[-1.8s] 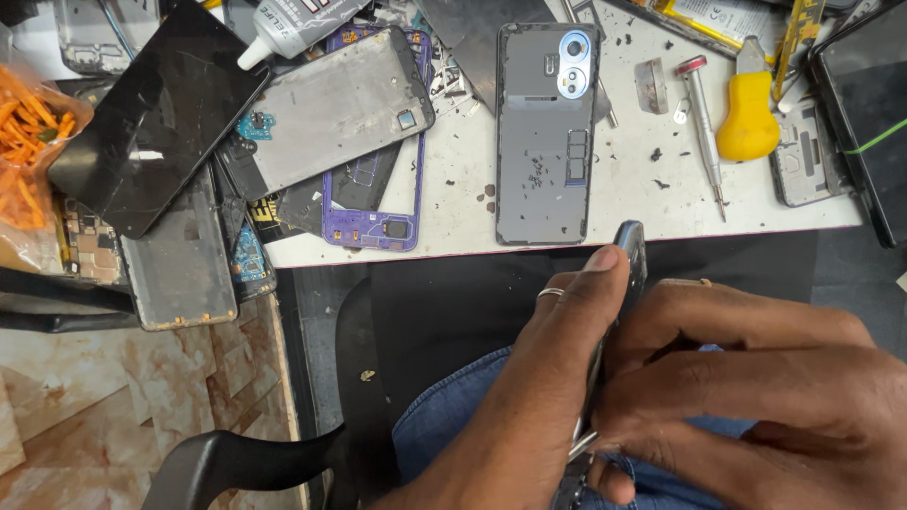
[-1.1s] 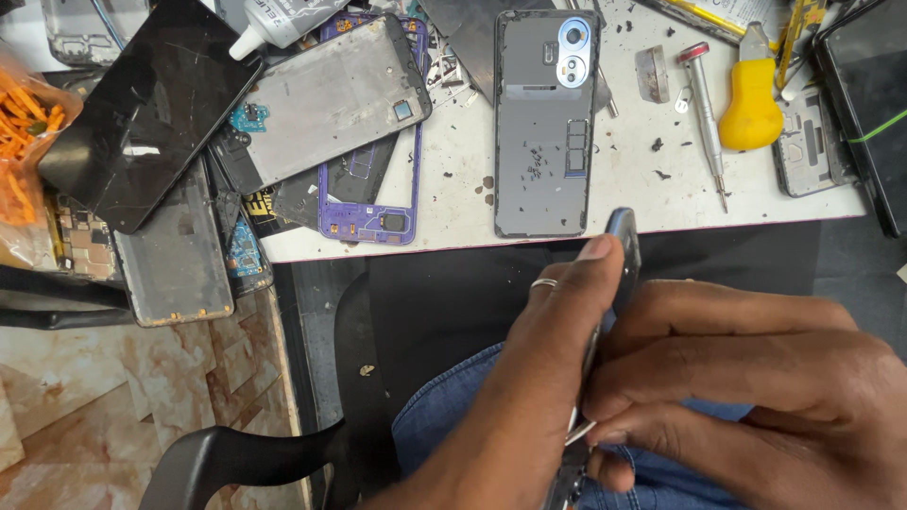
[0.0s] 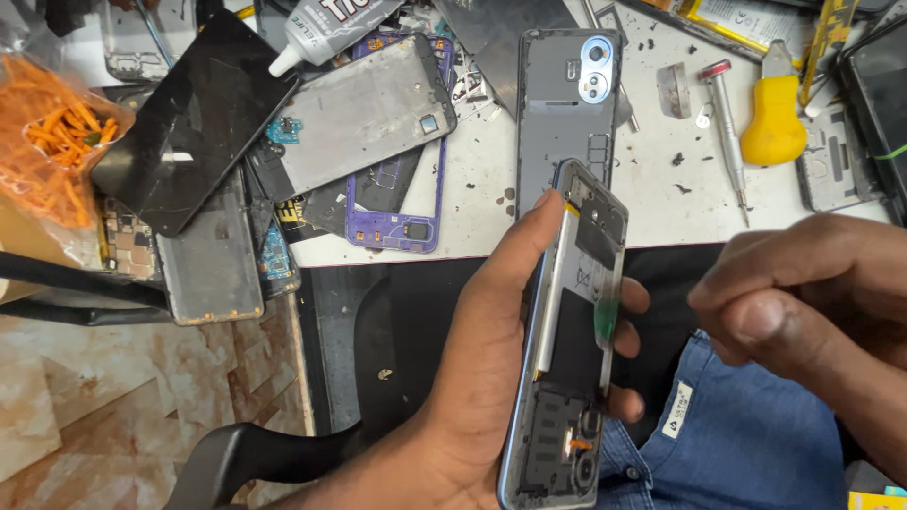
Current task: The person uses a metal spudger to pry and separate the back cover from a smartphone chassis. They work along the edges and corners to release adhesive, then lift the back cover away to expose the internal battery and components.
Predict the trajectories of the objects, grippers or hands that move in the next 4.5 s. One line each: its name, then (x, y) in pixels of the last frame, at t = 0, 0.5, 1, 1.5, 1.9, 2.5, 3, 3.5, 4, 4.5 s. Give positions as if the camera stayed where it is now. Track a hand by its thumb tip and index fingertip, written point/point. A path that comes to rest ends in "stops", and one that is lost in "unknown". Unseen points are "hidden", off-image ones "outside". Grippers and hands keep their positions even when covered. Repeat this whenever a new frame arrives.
blue smartphone with exposed battery: (570, 334) (560, 328) (562, 325) (557, 325) (557, 322) (553, 326) (538, 323) (547, 341) (551, 342) (556, 345)
flat metal tweezers (pry tool): hidden hidden hidden hidden hidden hidden hidden (609, 452) (606, 446) (744, 371)
left hand: (535, 196)/(622, 271) (501, 176)/(637, 253) (497, 184)/(619, 226) (488, 179)/(629, 243) (487, 184)/(613, 229) (489, 189)/(605, 216) (465, 185)/(583, 217) (477, 205)/(583, 262) (491, 206)/(602, 286) (496, 205)/(597, 271)
right hand: (734, 296)/(711, 284) (728, 282)/(715, 278) (775, 259)/(750, 254) (720, 294)/(691, 292) (715, 314)/(698, 304) (661, 342)/(629, 355) (742, 350)/(661, 322) (582, 504)/(558, 473) (582, 501)/(549, 480) (589, 485)/(571, 478)

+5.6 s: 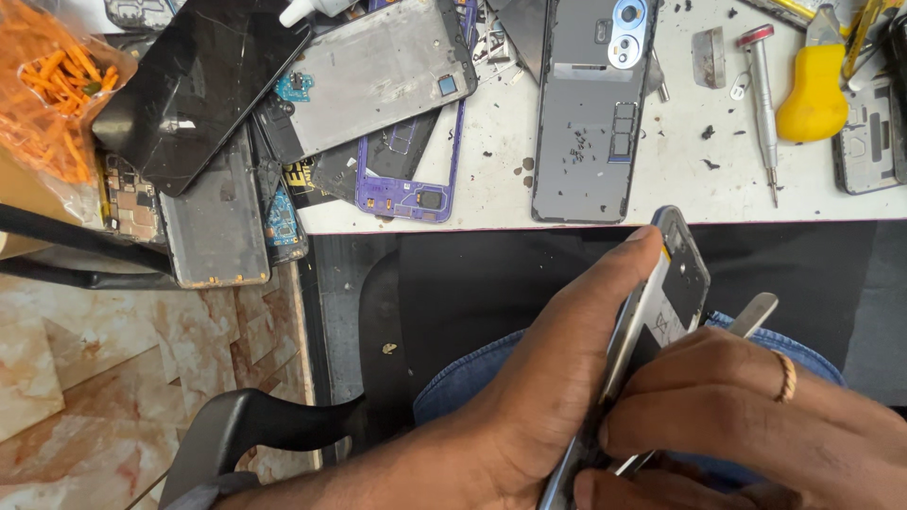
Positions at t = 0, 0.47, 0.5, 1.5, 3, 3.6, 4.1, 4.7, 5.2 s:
flat metal tweezers (pry tool): (701, 375) (699, 384) (702, 384) (762, 388) (775, 372) (761, 370) (775, 375) (825, 388) hidden
left hand: (630, 238)/(674, 365) (616, 248)/(673, 361) (617, 245)/(672, 361) (618, 220)/(688, 353) (629, 244)/(674, 348) (620, 237)/(671, 357) (620, 242)/(677, 357) (614, 233)/(682, 354) (606, 213)/(671, 294)
right hand: (590, 485)/(615, 443) (595, 489)/(618, 462) (595, 494)/(617, 471) (585, 479)/(611, 446) outside/(610, 487) outside/(600, 485) outside/(611, 494) (636, 491)/(626, 481) outside/(652, 485)

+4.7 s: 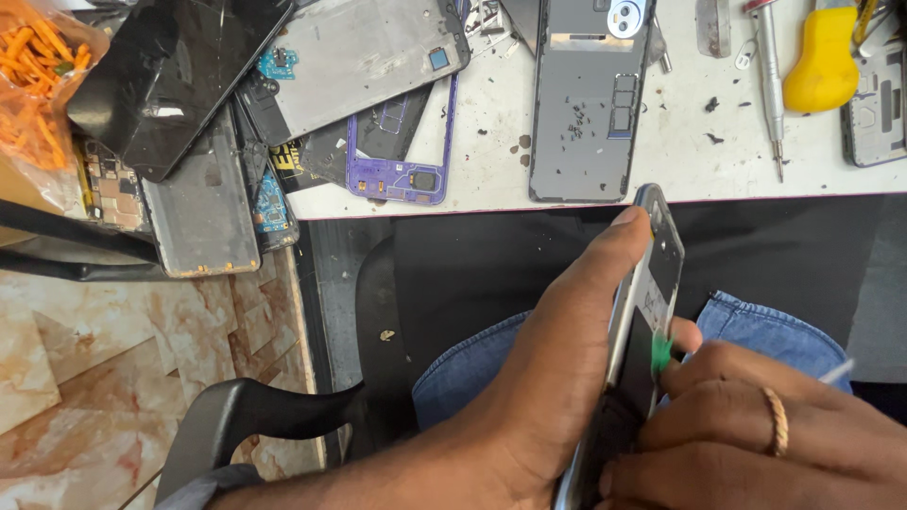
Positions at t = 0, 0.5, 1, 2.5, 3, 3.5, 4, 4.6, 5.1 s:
blue smartphone with exposed battery: (632, 357) (622, 346) (621, 347) (691, 348) (767, 389) (764, 396) (685, 362) (678, 309) (689, 203)
flat metal tweezers (pry tool): (833, 374) hidden hidden hidden hidden hidden outside hidden hidden
left hand: (616, 216)/(684, 341) (608, 195)/(673, 280) (610, 196)/(672, 301) (663, 187)/(728, 261) (727, 277)/(752, 365) (740, 278)/(773, 368) (659, 189)/(744, 242) (625, 154)/(708, 168) (644, 217)/(622, 159)
right hand: (637, 480)/(628, 470) outside/(654, 474) (738, 506)/(736, 490) (837, 458)/(786, 370) (832, 468)/(798, 379) (827, 472)/(786, 387) (797, 452)/(895, 447) (790, 360)/(841, 318) (799, 253)/(792, 174)

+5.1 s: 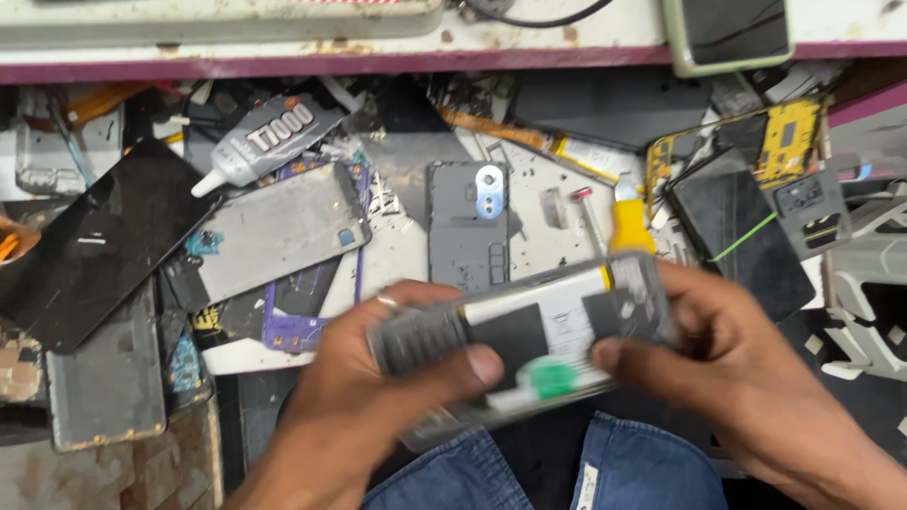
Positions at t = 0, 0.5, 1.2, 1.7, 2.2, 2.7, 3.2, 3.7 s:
blue smartphone with exposed battery: (522, 347) (471, 371) (442, 349) (450, 347) (562, 269) (428, 341) (425, 361) (412, 353)
flat metal tweezers (pry tool): hidden hidden (604, 287) (615, 352) (652, 258) (606, 275) (537, 217) (537, 217)
silver screwdriver with red cap: (591, 232) (591, 232) (591, 232) (591, 232) (591, 232) (591, 232) (591, 232) (640, 213)
left hand: (486, 364)/(475, 318) (449, 309)/(475, 294) (394, 277)/(459, 276) (426, 281)/(463, 280) (414, 272)/(440, 287) (368, 265)/(453, 272) (347, 272)/(445, 284) (313, 254)/(430, 274)
right hand: (596, 377)/(585, 321) (534, 462)/(528, 474) (590, 191)/(572, 194) (546, 290)/(531, 300) (593, 291)/(598, 291) (550, 300)/(543, 261) (629, 219)/(622, 181) (634, 206)/(643, 155)

